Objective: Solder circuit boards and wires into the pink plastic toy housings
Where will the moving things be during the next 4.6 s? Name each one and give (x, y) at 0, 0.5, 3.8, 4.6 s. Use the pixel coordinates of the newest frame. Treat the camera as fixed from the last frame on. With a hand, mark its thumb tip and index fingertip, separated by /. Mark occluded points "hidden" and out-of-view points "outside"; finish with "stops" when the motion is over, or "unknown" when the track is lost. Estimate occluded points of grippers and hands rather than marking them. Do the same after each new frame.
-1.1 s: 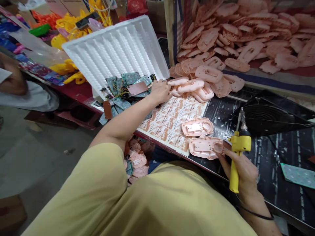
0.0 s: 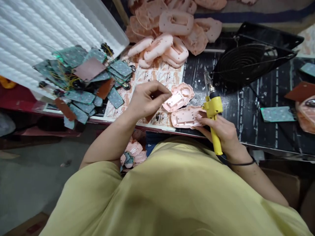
yellow soldering gun: (214, 111) (208, 114) (246, 134) (239, 131)
left hand: (169, 93)/(168, 96) (180, 114)/(181, 115) (191, 118)/(186, 118) (188, 116)/(186, 116)
right hand: (198, 127)/(198, 120) (193, 129)/(194, 120) (240, 142)/(257, 135) (234, 139)/(243, 136)

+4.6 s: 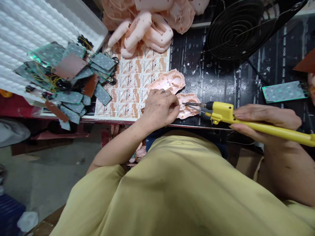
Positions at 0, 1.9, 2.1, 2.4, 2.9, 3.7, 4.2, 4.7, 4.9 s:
yellow soldering gun: (230, 116) (184, 65) (184, 69) (193, 75) (237, 87) (219, 99) (225, 98) (223, 103) (221, 105)
pink plastic toy housing: (168, 83) (168, 87) (170, 85) (176, 86) (181, 89) stops
green and brown wired circuit board: hidden hidden hidden (111, 76) (141, 77) (143, 74) stops
left hand: (177, 106)/(175, 107) (111, 83)/(114, 79) unknown
right hand: (226, 126)/(235, 121) (179, 90)/(178, 86) (179, 87)/(178, 85) (185, 96)/(182, 91) (226, 112)/(248, 73) (213, 111)/(215, 106) (219, 111)/(223, 96) (218, 117)/(229, 97) (217, 118)/(227, 96)

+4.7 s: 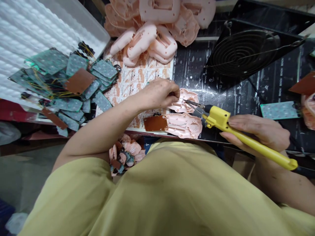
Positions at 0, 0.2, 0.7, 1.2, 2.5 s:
yellow soldering gun: (225, 123) (223, 125) (219, 126) (224, 127) (238, 112)
left hand: (174, 98)/(175, 100) (175, 100)/(176, 102) (176, 100)/(175, 102) (176, 100)/(176, 102) (170, 108)/(182, 90)
right hand: (219, 134)/(233, 123) (218, 135)/(230, 121) (217, 139)/(221, 138) (218, 135)/(226, 134) (229, 120)/(256, 107)

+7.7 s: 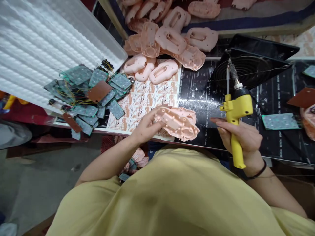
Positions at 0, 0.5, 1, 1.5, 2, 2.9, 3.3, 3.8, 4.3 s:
yellow soldering gun: (236, 115) (234, 117) (223, 118) (222, 116) (221, 115) (194, 112) (194, 108) (200, 109) (197, 110)
pink plastic toy housing: (178, 119) (178, 94) (183, 107) (186, 107) stops
green and brown wired circuit board: hidden hidden hidden hidden (116, 62) (174, 120) (175, 117) (178, 119) (173, 119)
green wired circuit board: hidden hidden hidden hidden (118, 75) (157, 128) (154, 127) (147, 132) (148, 130)
left hand: (167, 121)/(170, 115) (174, 101)/(178, 85) (190, 123)/(189, 105) (114, 70)/(117, 72) (102, 48)/(95, 52) (164, 111)/(168, 106) (163, 108)/(170, 103) (171, 102)/(169, 104) (179, 100)/(173, 101)
right hand: (216, 127)/(213, 125) (214, 126)/(213, 125) (204, 130)/(205, 124) (207, 127)/(206, 123) (206, 127)/(205, 125) (183, 125)/(180, 125) (184, 121)/(182, 121) (189, 122)/(190, 120) (186, 126)/(187, 121)

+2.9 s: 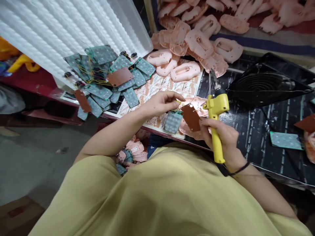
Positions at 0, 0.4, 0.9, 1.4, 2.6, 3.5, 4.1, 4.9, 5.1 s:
yellow soldering gun: (216, 113) (215, 109) (219, 112) (217, 112) (274, 135) (237, 140) (244, 138) (239, 136) (236, 134)
green and brown wired circuit board: (191, 117) (192, 115) (194, 117) (190, 116) (179, 118) stops
green wired circuit board: (173, 122) (169, 121) (166, 124) (167, 122) (172, 121) stops
left hand: (183, 107)/(186, 104) (182, 104)/(188, 101) (193, 100)/(188, 101) (203, 99)/(194, 99) (197, 110)/(193, 110) (196, 108)/(193, 109) (197, 109)/(193, 109) (196, 106)/(194, 108) (197, 106)/(194, 108)
right hand: (199, 124)/(198, 123) (201, 120)/(200, 120) (203, 123)/(206, 121) (202, 126)/(206, 121) (262, 153)/(301, 128) (230, 149)/(239, 146) (235, 147)/(254, 137) (231, 143)/(244, 135) (230, 142)/(238, 140)

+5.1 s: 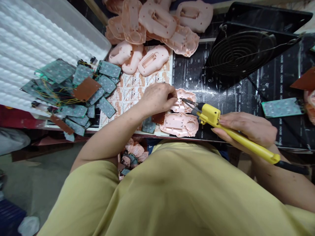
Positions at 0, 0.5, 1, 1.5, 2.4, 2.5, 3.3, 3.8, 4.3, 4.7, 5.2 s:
yellow soldering gun: (217, 121) (228, 116) (237, 111) (218, 117) (201, 116) (205, 116) (204, 116) (214, 116) (247, 142) (226, 150) (229, 150)
pink plastic toy housing: (180, 125) (180, 125) (180, 125) (180, 125) (180, 118) (181, 119) (183, 118) stops
green and brown wired circuit board: (159, 117) (159, 118) (162, 102) stops
green wired circuit board: (149, 125) (149, 125) (149, 125) (149, 125) (125, 123) (135, 125) (180, 134) (176, 136) stops
left hand: (174, 99)/(173, 100) (174, 99)/(173, 100) (144, 105)/(137, 108) (139, 115)/(134, 108) (147, 95)/(143, 97) (173, 113)/(168, 114) (178, 117)/(178, 118) (178, 119)/(179, 121) (178, 120)/(178, 123) stops
right hand: (213, 130)/(218, 128) (225, 126)/(233, 121) (221, 134)/(231, 115) (204, 133)/(204, 132) (189, 133)/(190, 128) (190, 133)/(192, 128) (193, 132)/(191, 127) (197, 132)/(198, 129) (241, 156)/(261, 140) (224, 158)/(227, 158) (231, 161)/(230, 158)

